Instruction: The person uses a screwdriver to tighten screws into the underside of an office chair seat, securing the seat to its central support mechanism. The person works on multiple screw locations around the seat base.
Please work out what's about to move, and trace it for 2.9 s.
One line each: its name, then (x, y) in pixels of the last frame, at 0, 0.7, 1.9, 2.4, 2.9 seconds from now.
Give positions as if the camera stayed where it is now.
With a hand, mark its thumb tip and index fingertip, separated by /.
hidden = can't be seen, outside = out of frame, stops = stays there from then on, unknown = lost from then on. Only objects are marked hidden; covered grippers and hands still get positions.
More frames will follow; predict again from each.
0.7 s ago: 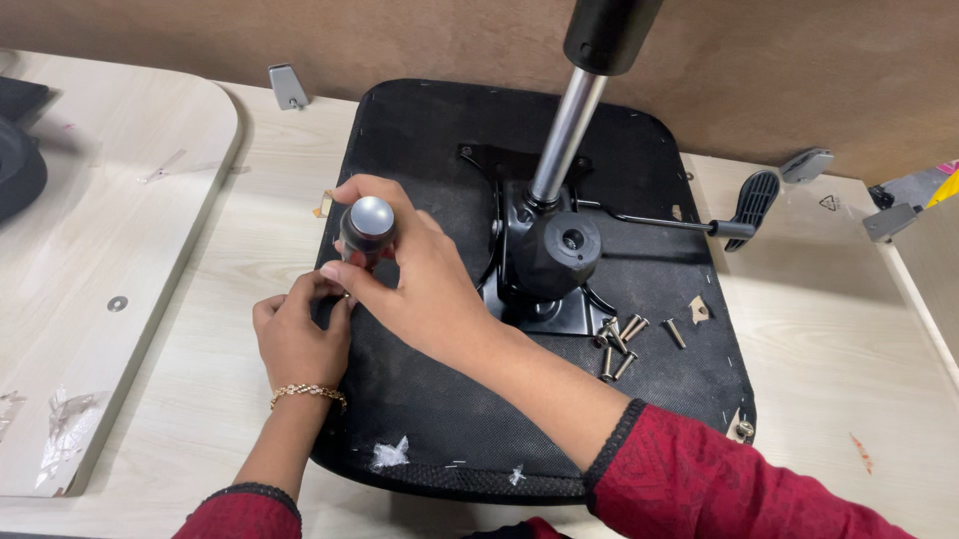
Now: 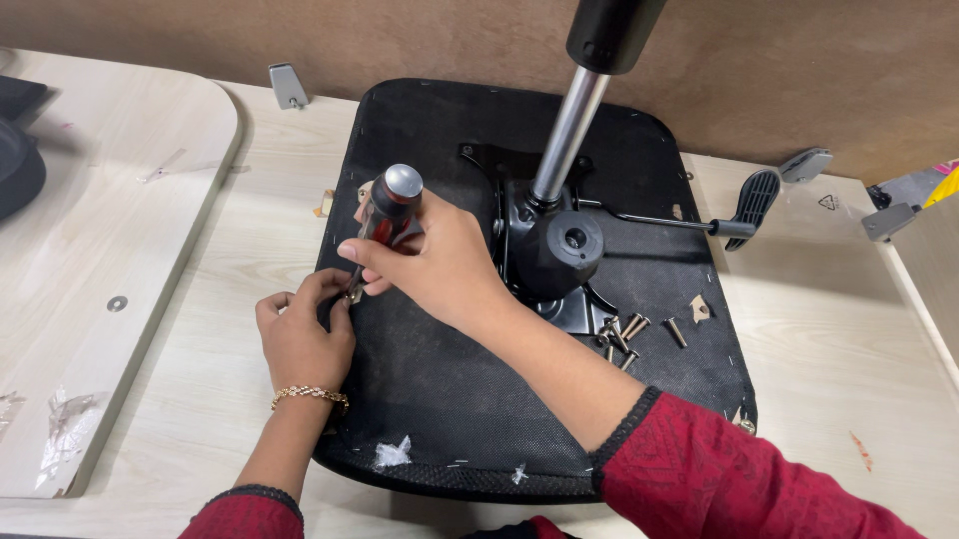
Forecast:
red and black screwdriver with silver cap: (387, 217) (380, 219) (390, 230) (388, 242) (353, 237)
left hand: (341, 303)/(343, 280) (346, 304)/(341, 276) (379, 265)/(354, 240) (376, 273)/(353, 251) (362, 265)/(335, 255)
right hand: (349, 247)/(362, 208) (354, 251)/(359, 213) (332, 256)/(374, 235) (321, 266)/(357, 239) (307, 271)/(349, 229)

